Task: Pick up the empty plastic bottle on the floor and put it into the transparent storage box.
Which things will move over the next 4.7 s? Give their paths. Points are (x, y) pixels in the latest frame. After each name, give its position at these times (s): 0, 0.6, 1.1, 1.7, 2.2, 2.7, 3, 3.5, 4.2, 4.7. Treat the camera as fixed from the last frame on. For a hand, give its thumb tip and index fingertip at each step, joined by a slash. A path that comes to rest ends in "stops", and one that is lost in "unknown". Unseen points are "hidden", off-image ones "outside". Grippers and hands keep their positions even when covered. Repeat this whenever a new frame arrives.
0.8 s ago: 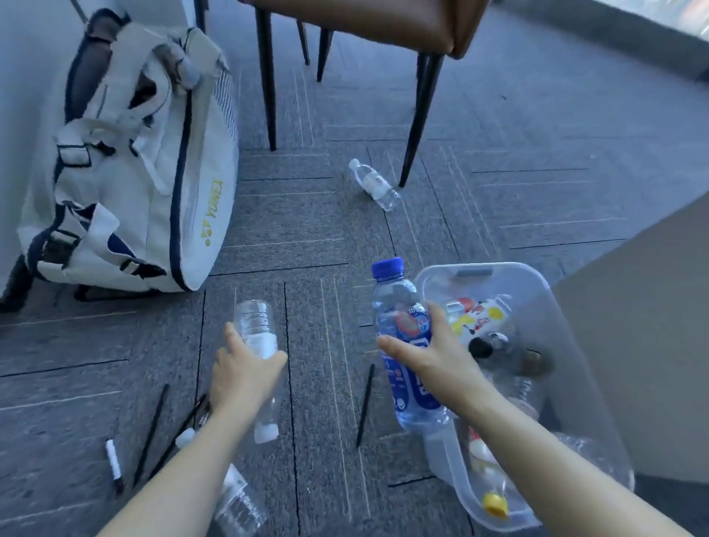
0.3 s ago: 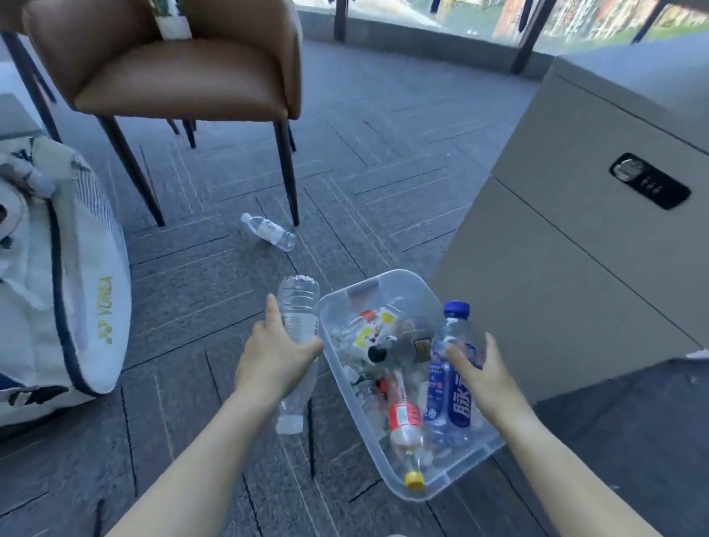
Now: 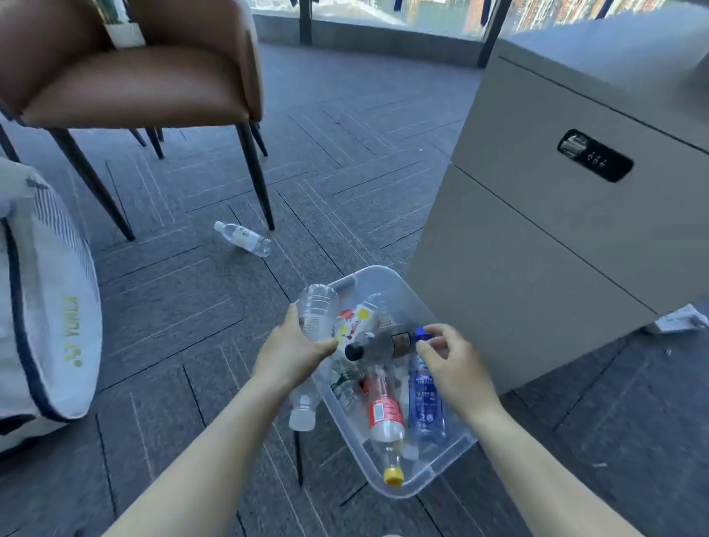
clear bottle with white cap: (311, 352) (333, 332) stops
clear bottle with white cap: outside outside outside outside outside outside outside (310, 451) (371, 301) (354, 279)
red-label bottle with red cap: hidden hidden outside outside outside outside (307, 505) (403, 366) (417, 342) (417, 342)
left hand: (334, 339)/(293, 302) (266, 351)/(258, 348) outside outside outside outside outside (330, 424)/(277, 371) (391, 280)/(357, 266) (277, 256)/(275, 259)
right hand: (419, 342)/(420, 334) (341, 353)/(335, 359) (160, 501)/(167, 502) outside outside outside (259, 467)/(307, 401) (413, 349)/(432, 339) (440, 332)/(430, 337) (328, 239)/(324, 253)

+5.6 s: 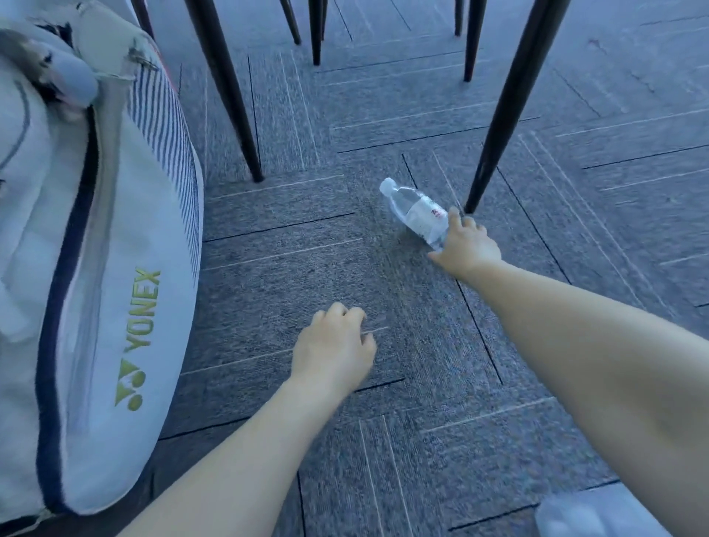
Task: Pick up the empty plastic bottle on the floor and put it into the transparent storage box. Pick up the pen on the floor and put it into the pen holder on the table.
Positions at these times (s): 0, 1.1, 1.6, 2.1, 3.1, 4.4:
small clear bottle with white label: (422, 216) hidden outside outside hidden hidden

